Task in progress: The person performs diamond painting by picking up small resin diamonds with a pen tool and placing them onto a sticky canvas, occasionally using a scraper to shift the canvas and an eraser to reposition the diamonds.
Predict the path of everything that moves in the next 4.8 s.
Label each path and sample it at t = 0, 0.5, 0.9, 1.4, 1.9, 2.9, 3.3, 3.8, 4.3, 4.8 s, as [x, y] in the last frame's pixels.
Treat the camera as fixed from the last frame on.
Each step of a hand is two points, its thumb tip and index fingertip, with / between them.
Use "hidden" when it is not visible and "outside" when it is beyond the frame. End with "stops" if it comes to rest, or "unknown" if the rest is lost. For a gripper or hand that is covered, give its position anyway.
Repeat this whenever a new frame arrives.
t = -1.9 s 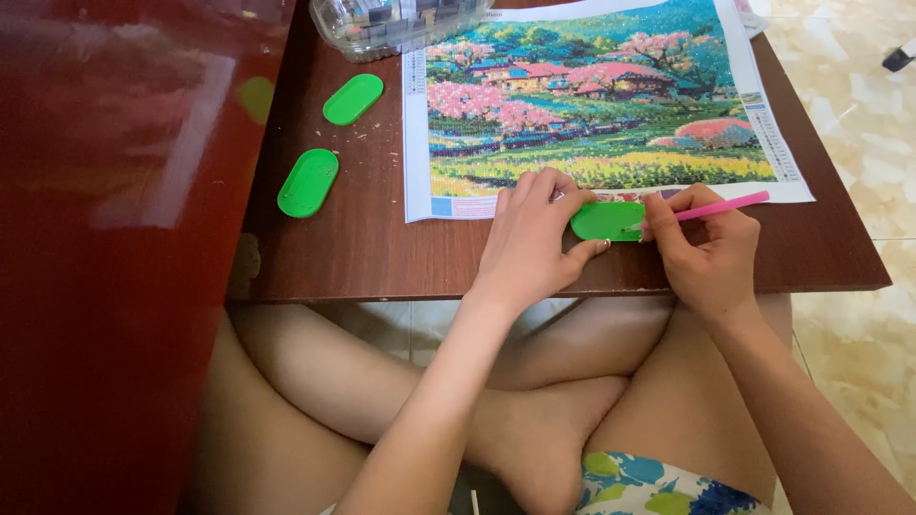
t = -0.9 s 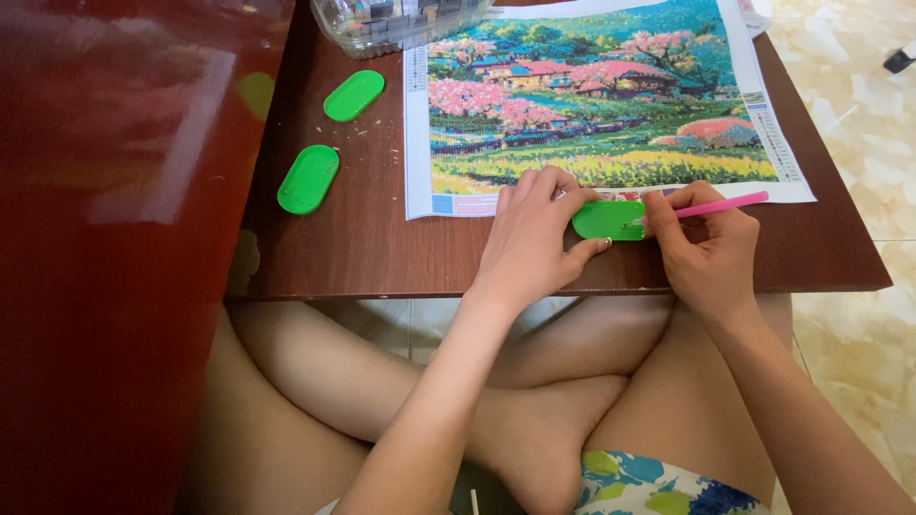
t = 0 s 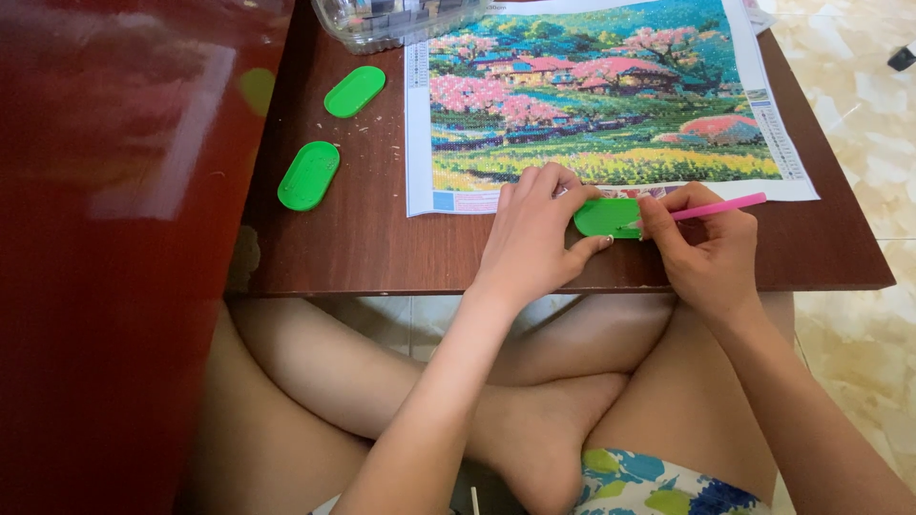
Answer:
pink diamond painting pen: [697, 212] [695, 212] [693, 214] [693, 214] [698, 210] [748, 144] [730, 140] [755, 149] [803, 198] [719, 187]
green oval plastic tray: [614, 217] [614, 218] [614, 218] [613, 219] [612, 218] [614, 221] [615, 222] [609, 228] [629, 200] [624, 216]
left hand: [602, 241]/[598, 198] [601, 241]/[598, 198] [600, 241]/[597, 198] [601, 242]/[598, 199] [599, 242]/[595, 199] [600, 243]/[597, 200] [600, 245]/[597, 202] [595, 248]/[592, 208] [617, 227]/[602, 183] [613, 241]/[606, 201]
right hand: [647, 206]/[650, 221] [646, 209]/[648, 223] [645, 208]/[644, 215] [643, 210]/[643, 215] [650, 203]/[648, 212] [703, 131]/[701, 153] [684, 135]/[690, 148] [731, 131]/[693, 147] [777, 173]/[745, 188] [683, 177]/[678, 184]

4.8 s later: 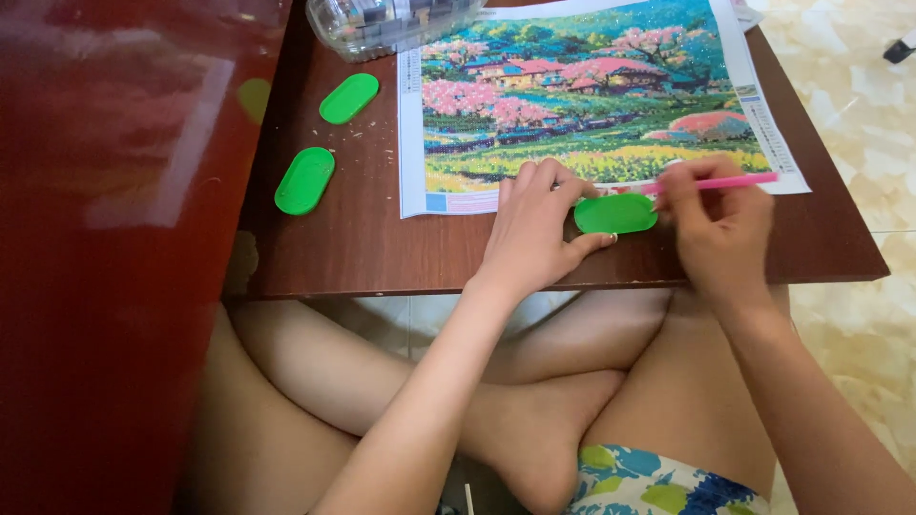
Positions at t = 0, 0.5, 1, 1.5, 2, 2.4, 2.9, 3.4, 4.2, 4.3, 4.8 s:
pink diamond painting pen: [708, 183] [652, 199] [660, 198] [714, 182] [712, 187] [697, 231] [682, 197] [684, 197] [713, 191] [739, 176] [750, 152]
right hand: [673, 173]/[668, 181] [613, 186]/[614, 206] [625, 181]/[624, 204] [719, 154]/[696, 174] [695, 168]/[687, 191] [660, 226]/[655, 230] [651, 183]/[650, 201] [654, 183]/[656, 199] [684, 173]/[682, 194] [709, 156]/[702, 182] [719, 135]/[715, 165]

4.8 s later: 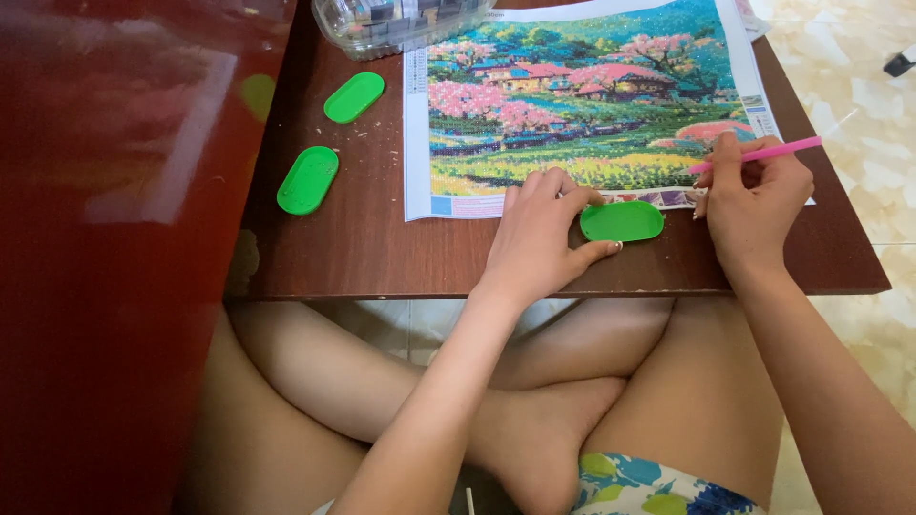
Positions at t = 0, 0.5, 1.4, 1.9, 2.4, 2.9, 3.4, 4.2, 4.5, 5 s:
pink diamond painting pen: [754, 154] [746, 154] [745, 169] [660, 204] [660, 204] [659, 205] [662, 203] [756, 148] [751, 148] [734, 150]
right hand: [724, 137]/[719, 167] [716, 139]/[710, 164] [715, 148]/[705, 181] [628, 185]/[623, 217] [627, 185]/[621, 214] [628, 187]/[619, 212] [627, 184]/[622, 212] [727, 129]/[720, 158] [722, 130]/[716, 159] [699, 134]/[699, 155]

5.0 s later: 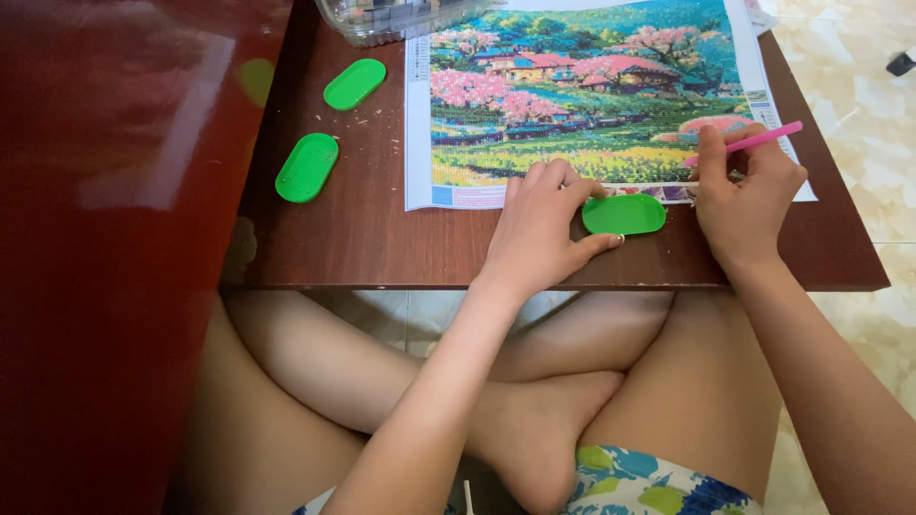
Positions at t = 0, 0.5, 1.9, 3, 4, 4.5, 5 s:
pink diamond painting pen: [741, 145] [738, 149] [790, 163] [764, 127] [685, 94] [689, 107] [696, 104]
green oval plastic tray: [624, 215] [622, 217] [626, 225] [628, 235] stops
small clear bag of resin diamonds: hidden hidden hidden hidden hidden [380, 6] outside
left hand: [613, 239]/[607, 199] [611, 241]/[605, 201] [617, 240]/[605, 202] [417, 55]/[410, 28] [401, 31]/[380, 2] [379, 35]/[373, 23] outside
right hand: [706, 129]/[706, 150] [701, 134]/[701, 152] [769, 145]/[756, 166] [742, 107]/[727, 126] [665, 75]/[642, 103] [672, 86]/[648, 112] [675, 87]/[658, 110]

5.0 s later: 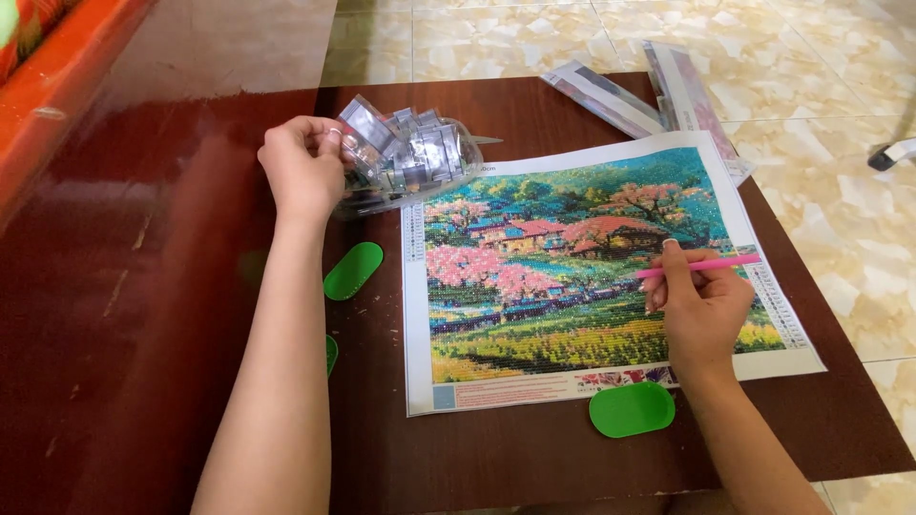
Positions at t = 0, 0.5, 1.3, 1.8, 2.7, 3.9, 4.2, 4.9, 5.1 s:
pink diamond painting pen: [696, 266] [704, 288] [782, 405] [769, 390] [769, 396] [619, 313] [646, 313] [836, 440] [886, 495]
small clear bag of resin diamonds: [368, 126] [485, 202] [674, 370] [676, 366] [680, 367] [492, 202] [357, 122] hidden hidden
left hand: [331, 138]/[342, 138] [447, 193]/[466, 185] [631, 369]/[630, 366] [633, 373]/[634, 363] [633, 372]/[635, 364] [469, 204]/[482, 194] [326, 126]/[341, 111] [414, 400]/[421, 349] [448, 447]/[426, 392]
right hand: [672, 246]/[656, 267] [674, 268]/[646, 289] [695, 399]/[751, 410] [679, 383]/[735, 384] [663, 389]/[725, 385] [614, 279]/[600, 293] [647, 292]/[631, 289] [757, 395]/[733, 384] [806, 437]/[783, 422]

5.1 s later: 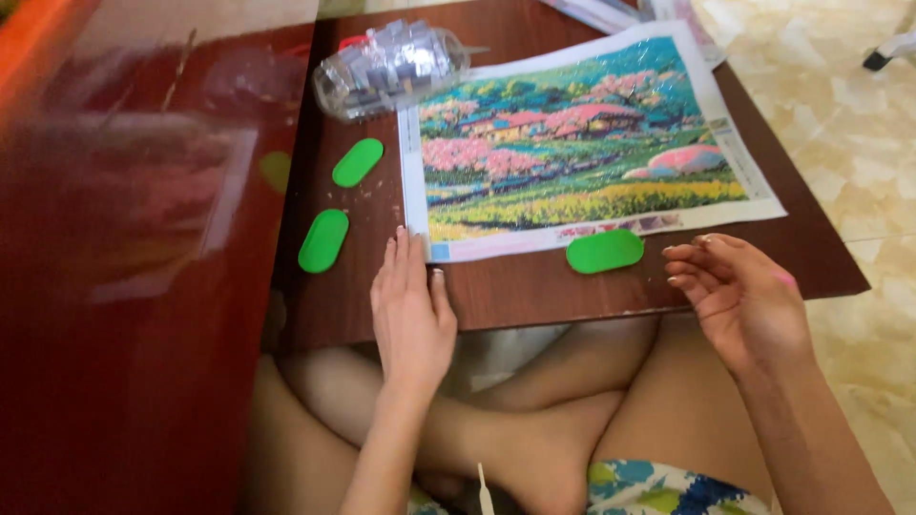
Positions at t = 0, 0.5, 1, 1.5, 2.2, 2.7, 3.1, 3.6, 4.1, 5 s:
pink diamond painting pen: [780, 276] [772, 276] [749, 229] [674, 217] [687, 211] [705, 166] [700, 164] [690, 167] [715, 214] [658, 223]
left hand: [435, 281]/[415, 237] [453, 293]/[433, 256] [483, 257]/[458, 214] [607, 266]/[586, 223] [601, 264]/[582, 221] [596, 264]/[583, 218] [595, 263]/[581, 216] [594, 265]/[580, 217] [597, 273]/[579, 226] [594, 271]/[572, 231]
right hand: [721, 246]/[705, 239] [714, 242]/[700, 234] [744, 202]/[698, 192] [633, 207]/[635, 226] [650, 195]/[647, 219] [666, 160]/[663, 179] [660, 159]/[658, 175] [653, 163]/[655, 177] [676, 202]/[669, 226] [622, 213]/[623, 243]

